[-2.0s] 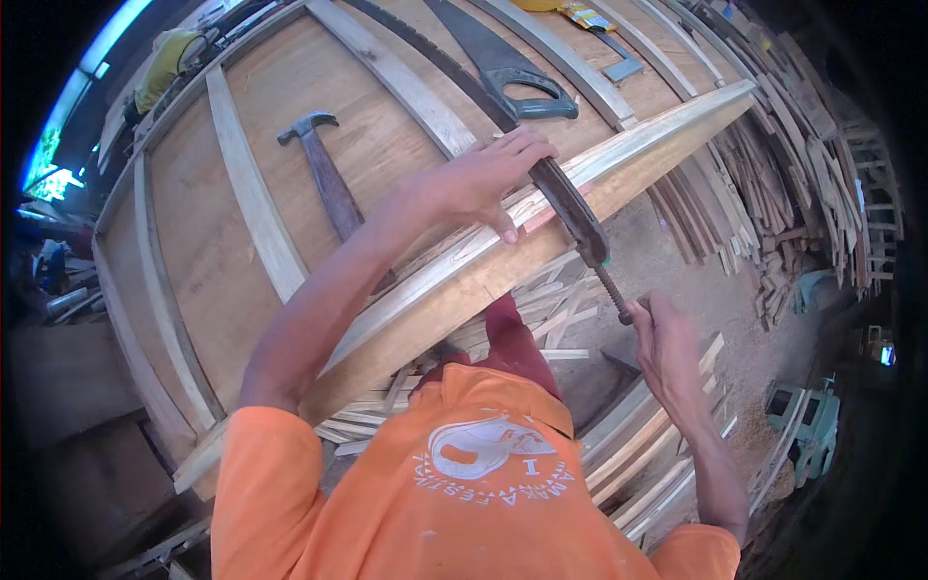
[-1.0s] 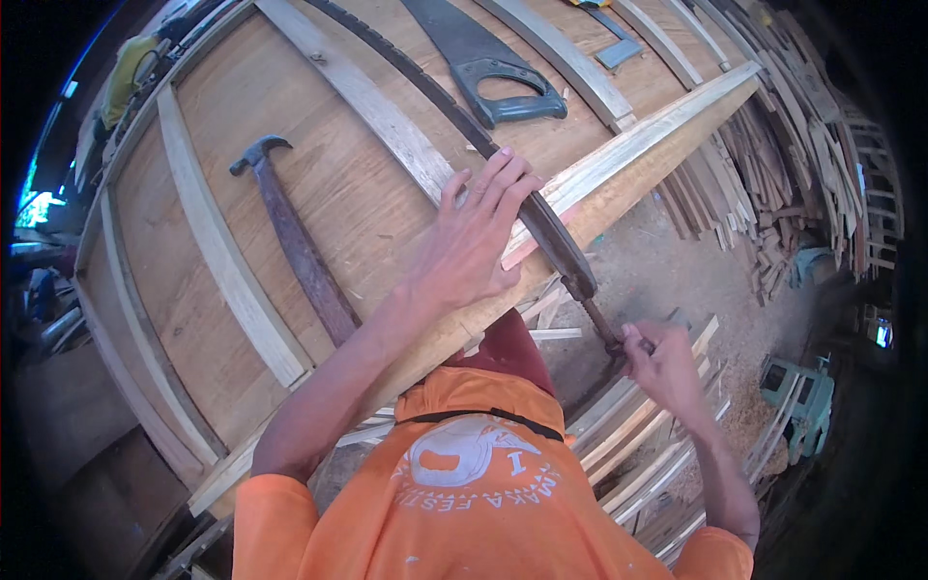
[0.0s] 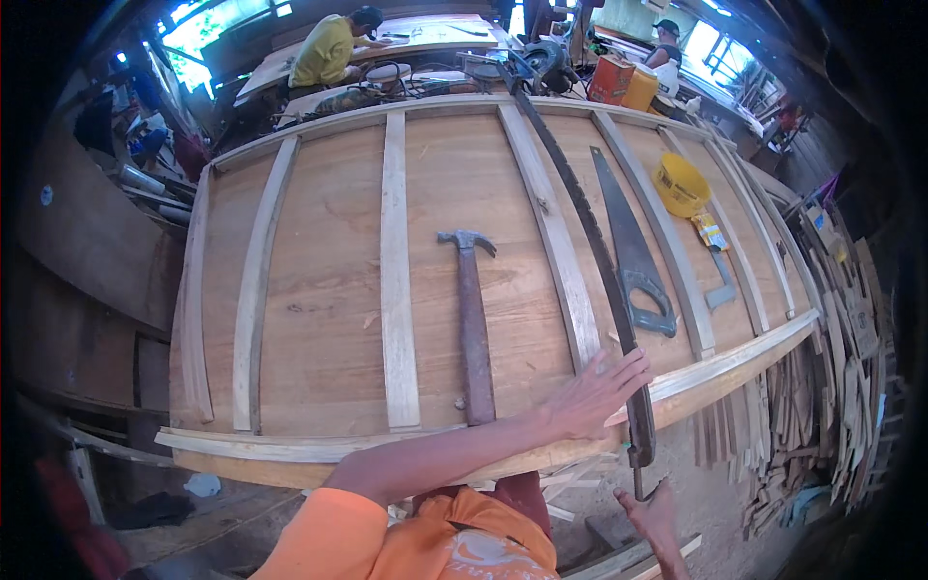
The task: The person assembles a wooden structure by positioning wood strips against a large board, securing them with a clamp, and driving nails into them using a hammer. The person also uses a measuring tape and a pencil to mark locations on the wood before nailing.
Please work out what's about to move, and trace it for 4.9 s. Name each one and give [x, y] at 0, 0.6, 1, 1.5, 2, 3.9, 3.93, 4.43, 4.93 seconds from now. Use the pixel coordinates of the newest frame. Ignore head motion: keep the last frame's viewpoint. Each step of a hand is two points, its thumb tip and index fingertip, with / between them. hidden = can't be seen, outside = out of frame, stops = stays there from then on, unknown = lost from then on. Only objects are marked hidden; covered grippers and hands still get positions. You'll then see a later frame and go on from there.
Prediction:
long metal bar clamp: [602, 261] [608, 262] [621, 300] [627, 330] [623, 321] [631, 341] [622, 333] [620, 319] [620, 319]
long pale grooved wood rail: [616, 413] [616, 413] [616, 413] [616, 413] [616, 413] [564, 412] [557, 411] [554, 412] [572, 421]
left hand: [612, 421]/[649, 370] [612, 420]/[645, 377] [613, 416]/[644, 372] [612, 414]/[657, 365] [602, 419]/[647, 360] [258, 417]/[237, 408] [257, 422]/[235, 413] [253, 436]/[231, 425] [251, 441]/[234, 427]
right hand: [621, 495]/[668, 479] [609, 509]/[594, 498] [627, 526]/[558, 525] [603, 520]/[655, 485] [608, 521]/[640, 492] [693, 483]/[634, 476] [681, 480]/[635, 476] [568, 515]/[563, 514] [579, 453]/[602, 440]

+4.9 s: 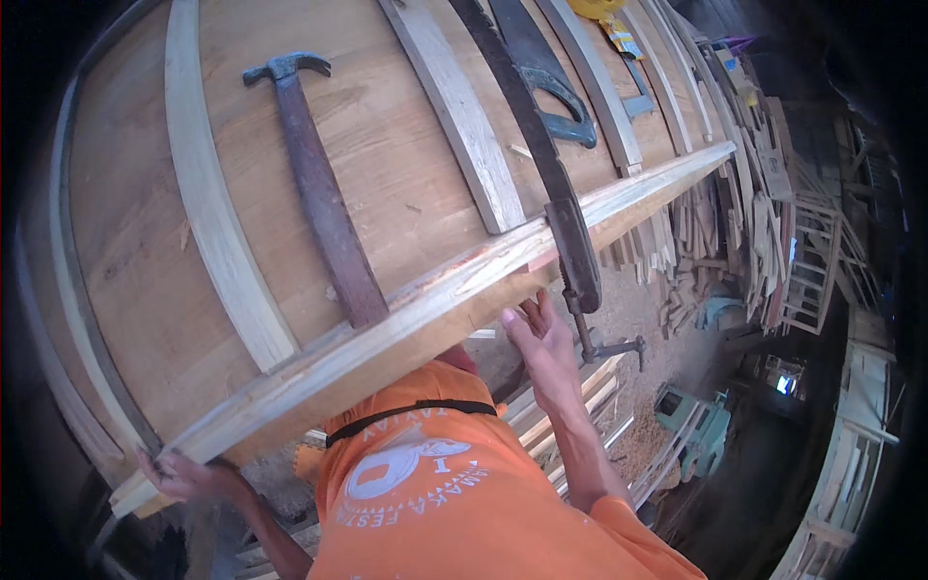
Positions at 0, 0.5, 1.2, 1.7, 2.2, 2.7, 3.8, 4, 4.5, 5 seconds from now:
long pale grooved wood rail: [486, 268] [493, 290] [475, 277] [506, 264] [517, 279] [512, 294] [492, 269] [473, 267] [430, 261] [430, 261]
left hand: [160, 453]/[141, 448] [163, 464]/[151, 450] [159, 456]/[148, 443] [160, 448]/[147, 440] [191, 443]/[165, 445] [194, 432]/[169, 436] [157, 437]/[149, 428] [176, 451]/[166, 441] [154, 511]/[139, 509] [89, 399]/[68, 402]
right hand: [504, 309]/[525, 280] [470, 319]/[546, 286] [610, 228]/[609, 184] [585, 234]/[584, 196] [591, 238]/[582, 201] [597, 238]/[581, 203] [594, 234]/[590, 195] [625, 231]/[630, 182] [561, 406]/[543, 370] [614, 359]/[616, 331]

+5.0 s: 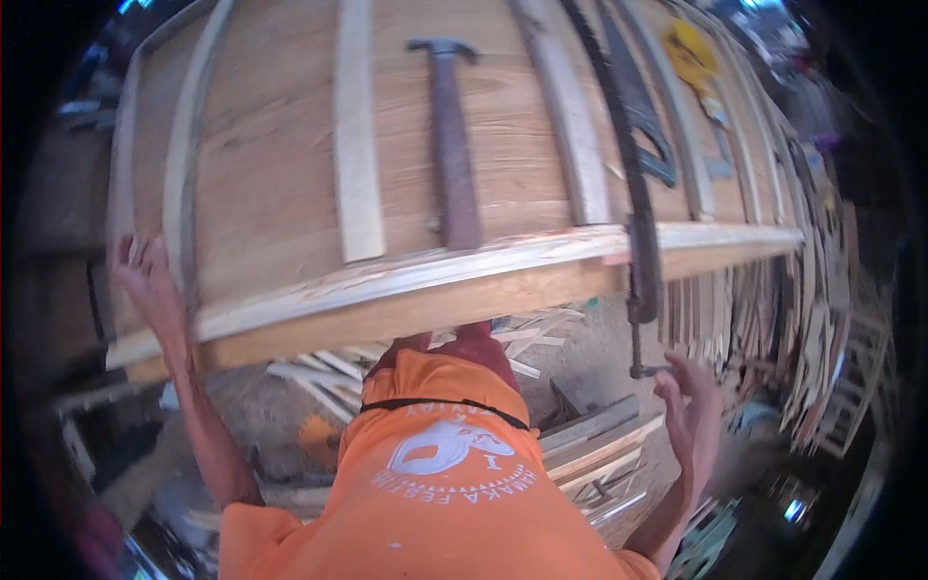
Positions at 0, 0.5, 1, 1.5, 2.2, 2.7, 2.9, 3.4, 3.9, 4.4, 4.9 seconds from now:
claw hammer with wooden handle: [451, 142] [463, 134] [557, 193] [513, 390] [628, 457] [747, 329] [748, 326] [746, 311] [739, 303] [740, 302] [742, 285]
left hand: [159, 227]/[134, 223] [334, 113]/[286, 84] [282, 130]/[241, 106] [405, 134]/[351, 76] [374, 126]/[338, 75] [716, 169]/[696, 114] [693, 148]/[664, 94] [689, 152]/[662, 99] [707, 166]/[691, 109] [712, 169]/[695, 108] [700, 161]/[676, 103]
right hand: [668, 382]/[675, 359] [429, 131]/[476, 108] [551, 245]/[552, 211] [520, 411]/[530, 366] [632, 473]/[657, 432] [744, 339]/[757, 326] [741, 336]/[753, 319] [748, 322]/[752, 304] [750, 310]/[741, 292] [751, 310]/[739, 289] [749, 295]/[750, 277]

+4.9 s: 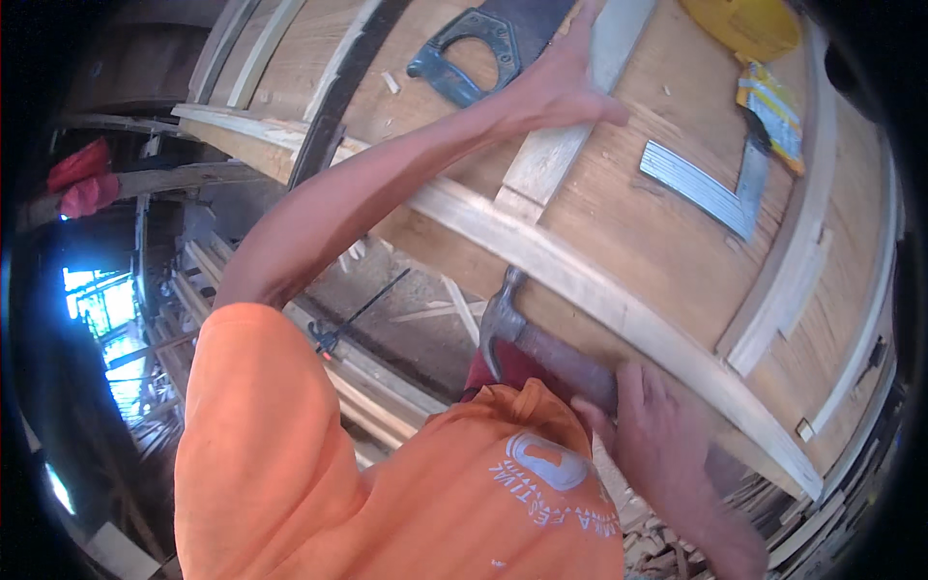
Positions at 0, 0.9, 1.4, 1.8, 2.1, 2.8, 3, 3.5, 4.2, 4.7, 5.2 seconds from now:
claw hammer with wooden handle: [580, 374] [553, 391] [577, 368] [568, 396] [609, 389] [697, 486] [693, 485] [721, 475] [705, 487] [848, 451] hidden
left hand: [615, 105]/[583, 2] [635, 83]/[607, 13] [620, 87]/[595, 18] [620, 86]/[594, 20] [630, 88]/[603, 22] [786, 272]/[796, 187] [792, 259]/[796, 174] [804, 155]/[789, 82] [806, 149]/[796, 98] [801, 142]/[791, 88] [807, 174]/[802, 97]
right hand: [582, 405]/[621, 386] [516, 417]/[567, 407] [545, 375]/[604, 379] [518, 391]/[579, 394] [530, 400]/[585, 400] [673, 494]/[712, 491] [673, 493]/[713, 487] [696, 484]/[729, 476] [696, 492]/[729, 477] [835, 490]/[824, 473] unknown

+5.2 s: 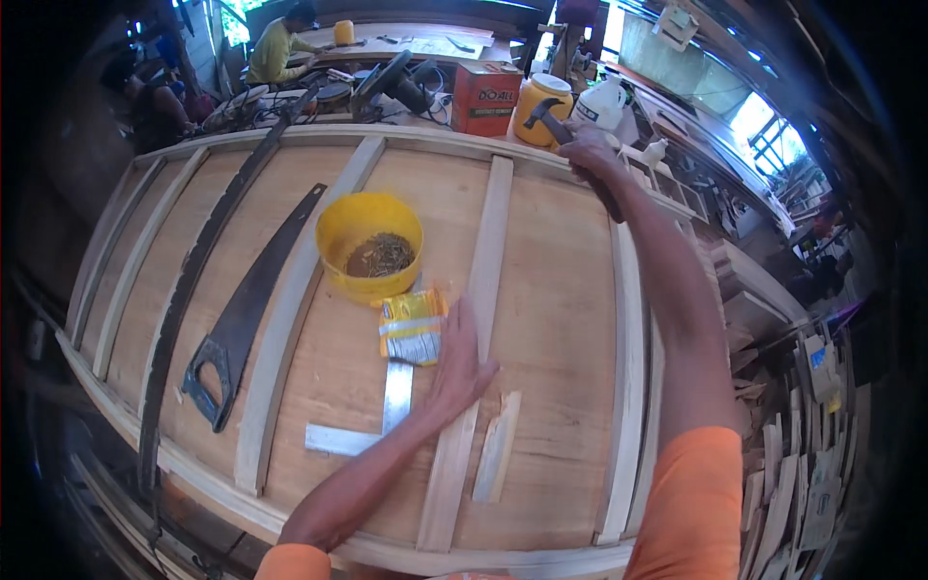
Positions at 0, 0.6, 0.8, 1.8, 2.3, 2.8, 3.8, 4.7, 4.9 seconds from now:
claw hammer with wooden handle: [579, 152] [551, 159] [576, 164] [736, 530] outside outside outside [652, 571] outside
left hand: [488, 356]/[461, 292] [478, 360]/[447, 296] [489, 361]/[463, 298] [649, 395]/[616, 343] [646, 451]/[628, 385] [630, 460]/[617, 402] [638, 463]/[622, 408] [633, 445]/[607, 381] [631, 449]/[609, 388]
right hand: [555, 138]/[562, 131] [547, 162]/[532, 138] [562, 164]/[550, 138] [717, 561]/[717, 551] outside outside outside/[641, 568] outside outside

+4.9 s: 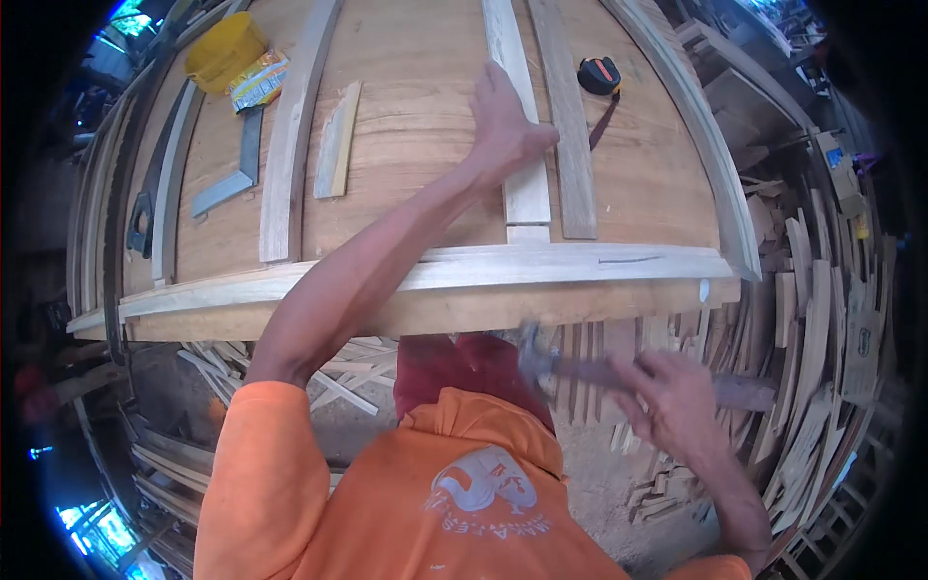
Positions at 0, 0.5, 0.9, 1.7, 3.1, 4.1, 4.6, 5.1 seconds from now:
claw hammer with wooden handle: [631, 377] [641, 315] [635, 339] [640, 330] [637, 371] outside outside hidden
left hand: [549, 129]/[487, 62] [545, 126]/[481, 60] [549, 123]/[489, 56] [546, 126]/[483, 66] [535, 57]/[481, 11] [535, 62]/[482, 16] [524, 62]/[476, 16] [532, 51]/[485, 6]
right hand: [623, 392]/[615, 349] [621, 369]/[605, 324] [627, 361]/[619, 310] [621, 349]/[615, 300] [623, 388]/[630, 348] outside outside unknown

